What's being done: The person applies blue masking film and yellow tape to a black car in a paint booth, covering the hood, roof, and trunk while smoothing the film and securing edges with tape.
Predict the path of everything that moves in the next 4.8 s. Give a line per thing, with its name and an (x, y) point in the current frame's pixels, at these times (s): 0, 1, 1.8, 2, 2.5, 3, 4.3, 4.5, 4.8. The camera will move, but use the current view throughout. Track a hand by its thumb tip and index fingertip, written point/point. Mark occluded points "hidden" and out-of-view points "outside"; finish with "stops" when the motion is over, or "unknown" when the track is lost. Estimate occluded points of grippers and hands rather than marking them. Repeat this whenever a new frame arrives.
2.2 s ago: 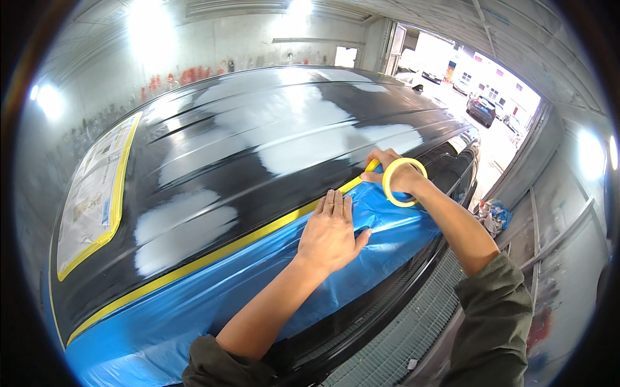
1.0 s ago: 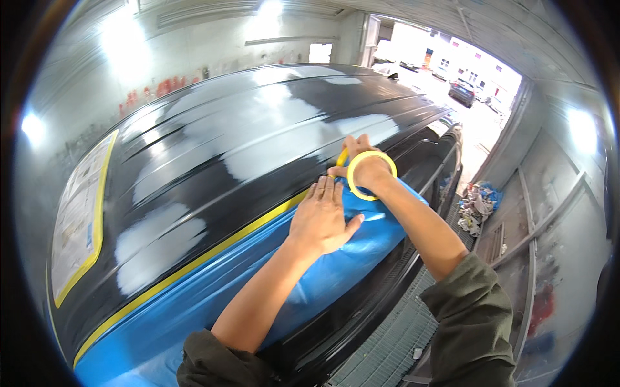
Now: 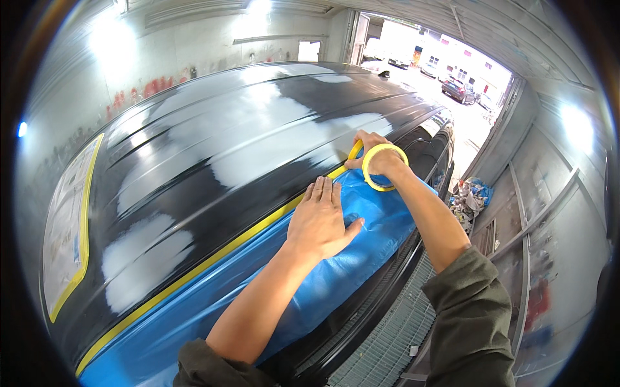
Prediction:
blue masking film with yellow taped edge: (262, 261) (270, 248) (325, 237) (308, 250) (286, 254) (276, 267) (226, 306) stops
yellow tape roll: (386, 167) (394, 168) (382, 166) (384, 164) (378, 164) (388, 170) outside outside outside
left hand: (359, 219)/(332, 182) (374, 202)/(350, 167) (375, 188)/(359, 152) (367, 203)/(345, 167) (248, 299)/(224, 254) (243, 291)/(228, 252) unknown
right hand: (348, 166)/(356, 144) (355, 158)/(363, 139) (351, 144)/(358, 140) (353, 142)/(360, 136) (348, 143)/(356, 130) (355, 141)/(369, 119) outside outside outside

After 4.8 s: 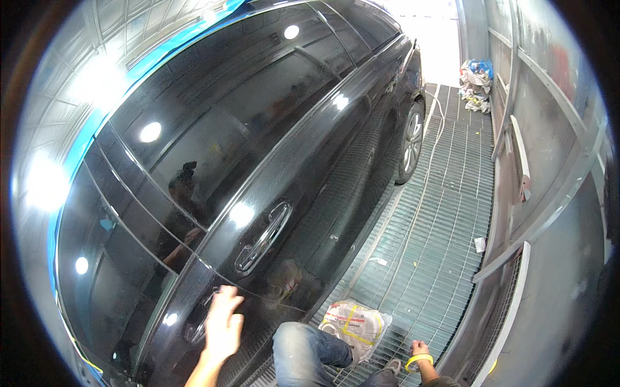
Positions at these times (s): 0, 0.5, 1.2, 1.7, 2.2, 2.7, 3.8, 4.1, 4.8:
newspaper-covered step stool: (355, 327) (355, 327) (377, 309) (416, 213) (415, 169) (385, 132) stops
yellow tape roll: (419, 363) (409, 364) (398, 347) (448, 286) (438, 232) (455, 222) (408, 63) (371, 20) (241, 16)
left hand: (242, 317)/(239, 301) (323, 332)/(316, 329) (344, 307)/(341, 313) (373, 230)/(364, 236) (386, 187)/(377, 195) (382, 187)/(371, 183) (354, 36)/(349, 43) (334, 22)/(327, 29) (186, 31)/(182, 39)
right hand: (413, 341)/(415, 343) (400, 343)/(401, 346) (403, 319)/(402, 322) (445, 250)/(440, 257) (429, 207)/(431, 220) (436, 212)/(440, 217) (385, 61)/(387, 68) (349, 20)/(347, 25) (217, 15)/(221, 21)

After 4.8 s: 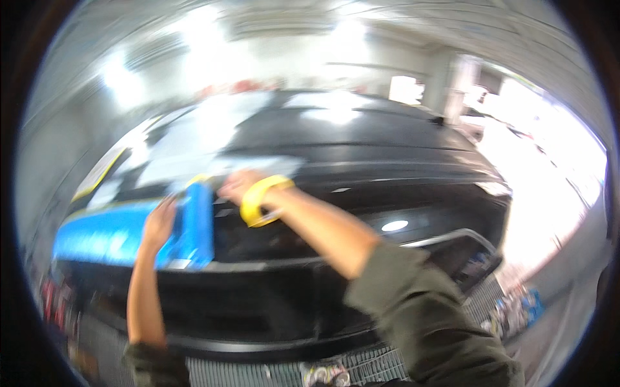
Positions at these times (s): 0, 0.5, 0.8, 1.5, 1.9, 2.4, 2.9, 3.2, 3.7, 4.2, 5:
blue masking film with yellow taped edge: (131, 234) (150, 230) (154, 229) (187, 232) (211, 220) (214, 211) (235, 216) (244, 211) (241, 220) (255, 209) (290, 212)
yellow tape roll: (267, 201) (227, 191) (225, 187) (365, 175) (413, 186) (407, 187) (407, 186) (407, 187) (401, 186) (409, 183) (434, 181)
left hand: (167, 205)/(169, 198) (188, 222)/(186, 205) (191, 219)/(190, 202) (193, 217)/(194, 203) (190, 219)/(193, 203) (192, 219)/(192, 204) (233, 220)/(225, 202) (232, 222)/(226, 202) (323, 218)/(313, 196) (242, 216)/(236, 203) (338, 216)/(333, 194)
right hand: (218, 193)/(230, 195) (188, 190)/(203, 189) (182, 194)/(204, 200) (316, 190)/(332, 195) (367, 189)/(381, 195) (361, 186)/(378, 183) (362, 187)/(376, 189) (359, 187)/(380, 181) (357, 187)/(377, 182) (360, 186)/(376, 185) (390, 184)/(408, 191)

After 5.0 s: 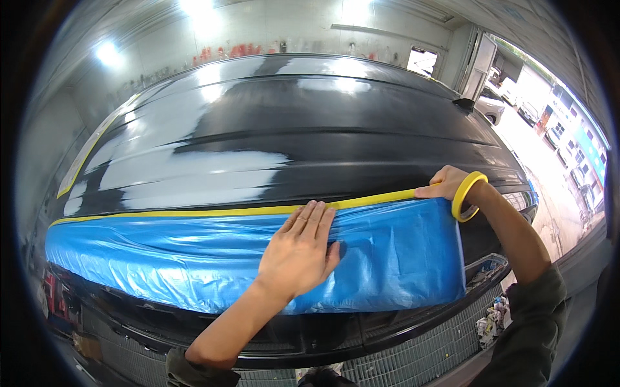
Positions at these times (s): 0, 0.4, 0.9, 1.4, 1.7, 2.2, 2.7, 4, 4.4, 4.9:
blue masking film with yellow taped edge: (252, 261) (275, 259) (308, 258) (318, 253) (367, 248) (360, 247) (375, 244) (411, 235) (419, 229) (436, 226)
yellow tape roll: (470, 196) (466, 194) (486, 197) (491, 193) (489, 195) (511, 204) (508, 198) (519, 200) (516, 199) (523, 210)
left hand: (335, 243)/(329, 210) (363, 246)/(357, 213) (413, 238)/(404, 205) (408, 235)/(399, 203) (377, 244)/(363, 209) (455, 230)/(447, 201) (453, 232)/(448, 201) (484, 227)/(478, 197) (490, 228)/(486, 198) (499, 224)/(494, 195)
right hand: (412, 194)/(432, 201) (415, 188)/(436, 194) (438, 195)/(449, 196) (453, 190)/(466, 193) (452, 190)/(465, 191) (472, 196)/(487, 204) (475, 193)/(486, 195) (492, 191)/(502, 195) (492, 193)/(501, 195) (502, 190)/(502, 194)

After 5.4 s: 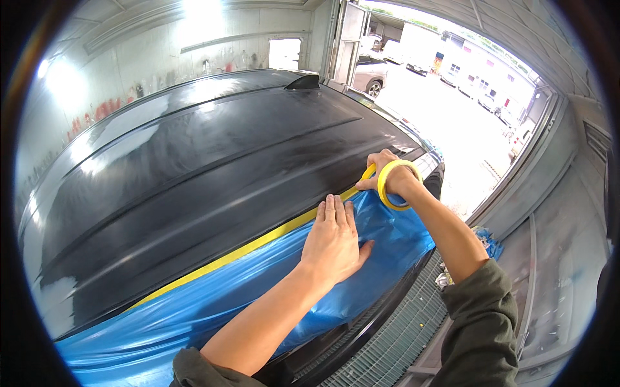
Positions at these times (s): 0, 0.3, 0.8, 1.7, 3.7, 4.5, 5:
blue masking film with yellow taped edge: (266, 281) (264, 279) (268, 277) (273, 280) (225, 305) stops
yellow tape roll: (400, 185) (396, 183) (412, 185) (420, 182) hidden hidden outside
left hand: (369, 239)/(346, 202) (377, 231)/(356, 193) (383, 229)/(362, 190) (388, 228)/(363, 190) (143, 330)/(122, 303) (122, 327)/(106, 303) (115, 325)/(93, 295)
right hand: (358, 188)/(371, 169) (355, 187)/(366, 166) (361, 173)/(374, 168) (383, 177)/(399, 154) (392, 147)/(407, 131) outside outside

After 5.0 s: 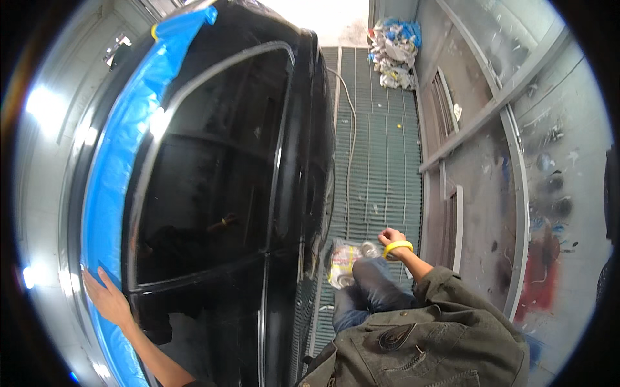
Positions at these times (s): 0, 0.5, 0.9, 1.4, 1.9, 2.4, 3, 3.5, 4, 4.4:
newspaper-covered step stool: (351, 263) (351, 263) (351, 263) (353, 264) (355, 262) (381, 203) (374, 146) (366, 140) stops
yellow tape roll: (398, 250) (392, 251) (399, 263) (384, 280) (382, 277) (407, 229) (400, 165) (401, 162) (403, 139) (398, 102)
left hand: (98, 271)/(83, 268) (317, 300)/(304, 295) (337, 281)/(332, 277) (331, 278)/(323, 276) (329, 264)/(331, 271) (361, 204)/(354, 206) (359, 152)/(349, 153) (357, 161)/(345, 157) (348, 162)/(352, 168) (337, 105)/(342, 113)
right hand: (379, 237)/(382, 236) (378, 250)/(379, 249) (387, 258)/(389, 259) (368, 272)/(377, 270) (367, 268)/(376, 263) (392, 217)/(398, 215) (385, 156)/(390, 156) (387, 158)/(392, 154) (391, 135)/(391, 135) (385, 100)/(384, 102)

